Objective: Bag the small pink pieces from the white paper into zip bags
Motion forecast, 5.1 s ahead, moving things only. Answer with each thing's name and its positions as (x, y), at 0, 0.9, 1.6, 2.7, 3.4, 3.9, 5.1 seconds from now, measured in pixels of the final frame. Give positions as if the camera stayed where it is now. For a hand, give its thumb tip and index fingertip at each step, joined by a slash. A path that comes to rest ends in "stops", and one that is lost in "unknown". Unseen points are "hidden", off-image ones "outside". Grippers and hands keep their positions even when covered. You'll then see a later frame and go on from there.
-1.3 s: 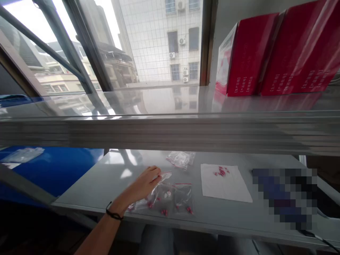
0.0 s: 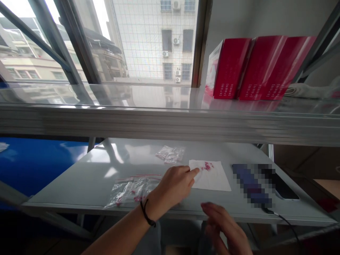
clear zip bag: (199, 172) (211, 222) (209, 201) (201, 183) (202, 186) stops
left hand: (189, 177)/(200, 173) (217, 248)/(223, 210) (222, 216)/(216, 191) (208, 180)/(205, 175) (212, 186)/(206, 174) stops
right hand: (212, 229)/(202, 216) (231, 237)/(208, 229) (230, 198)/(220, 195) (213, 174)/(208, 172) (208, 176)/(205, 179) (214, 170)/(206, 166) (208, 177)/(204, 179)

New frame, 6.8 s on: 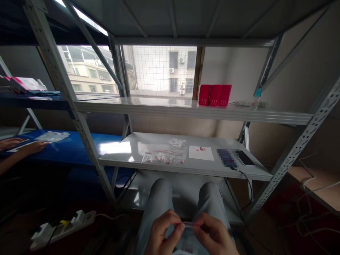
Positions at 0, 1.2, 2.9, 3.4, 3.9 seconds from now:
clear zip bag: (188, 237) outside (151, 149) (153, 146) (153, 146)
clear zip bag: hidden hidden hidden (176, 144) (192, 142)
left hand: (183, 223)/(182, 234) outside (150, 146)/(148, 151) (176, 145)/(175, 147) (187, 142)/(190, 143)
right hand: (194, 225)/(195, 234) outside unknown

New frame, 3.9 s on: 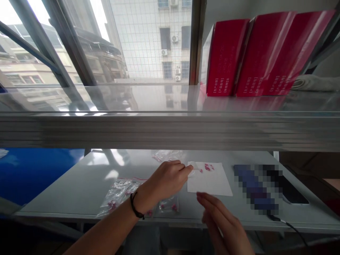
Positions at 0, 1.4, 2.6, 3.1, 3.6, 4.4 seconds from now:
clear zip bag: (193, 169) (199, 202) (197, 188) stops
left hand: (183, 171)/(189, 171) (213, 218)/(209, 194) (206, 187)/(201, 178) (208, 189)/(201, 178) stops
right hand: (207, 214)/(193, 195) (235, 190)/(225, 184) (211, 172)/(208, 173) (210, 171)/(207, 171) (210, 169)/(207, 168) (208, 169)/(207, 172)

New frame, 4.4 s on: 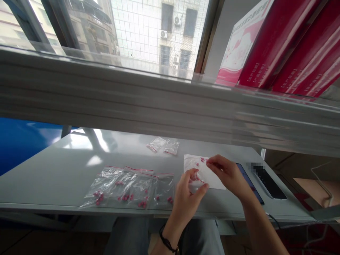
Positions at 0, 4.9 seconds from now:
left hand: (204, 184)/(199, 172) (151, 148)/(151, 150)

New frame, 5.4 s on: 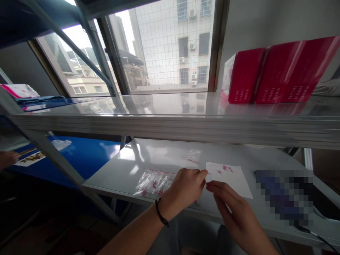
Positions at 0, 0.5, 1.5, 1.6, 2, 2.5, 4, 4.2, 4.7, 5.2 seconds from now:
clear zip bag: (207, 178) (219, 194) (222, 183) (218, 181) (214, 183) (218, 186) (225, 187) (226, 188) (222, 187) (236, 239)
white paper sheet: (228, 179) (228, 179) (228, 179) (225, 174) (220, 174) (214, 169) (221, 179) stops
left hand: (199, 178)/(206, 179) (220, 198)/(227, 186) (232, 190)/(226, 176) (227, 184)/(222, 174) (222, 183)/(219, 177) (227, 188)/(221, 175) (236, 193)/(230, 184) (235, 192)/(228, 182) (233, 191)/(227, 179) (252, 252)/(241, 221)
right hand: (218, 203)/(205, 191) (238, 218)/(214, 204) (238, 173)/(234, 168) (234, 170)/(231, 167) (232, 167)/(230, 169) (227, 169)/(226, 172) (231, 179)/(230, 179) (232, 176)/(232, 177) (225, 180)/(223, 182) (219, 181)/(215, 180)

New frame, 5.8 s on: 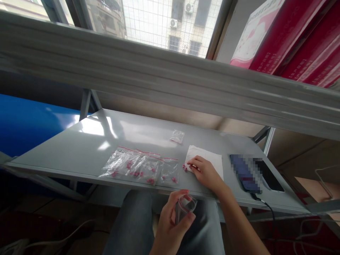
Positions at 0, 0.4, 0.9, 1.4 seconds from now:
clear zip bag: (185, 209) (180, 207) (179, 207) (180, 250)
left hand: (192, 214)/(188, 194) (176, 210)/(181, 192) (175, 198)/(188, 198) (174, 246)/(194, 231)
right hand: (191, 167)/(185, 167) (187, 169)/(183, 171) (186, 194)/(178, 201) (198, 250)/outside

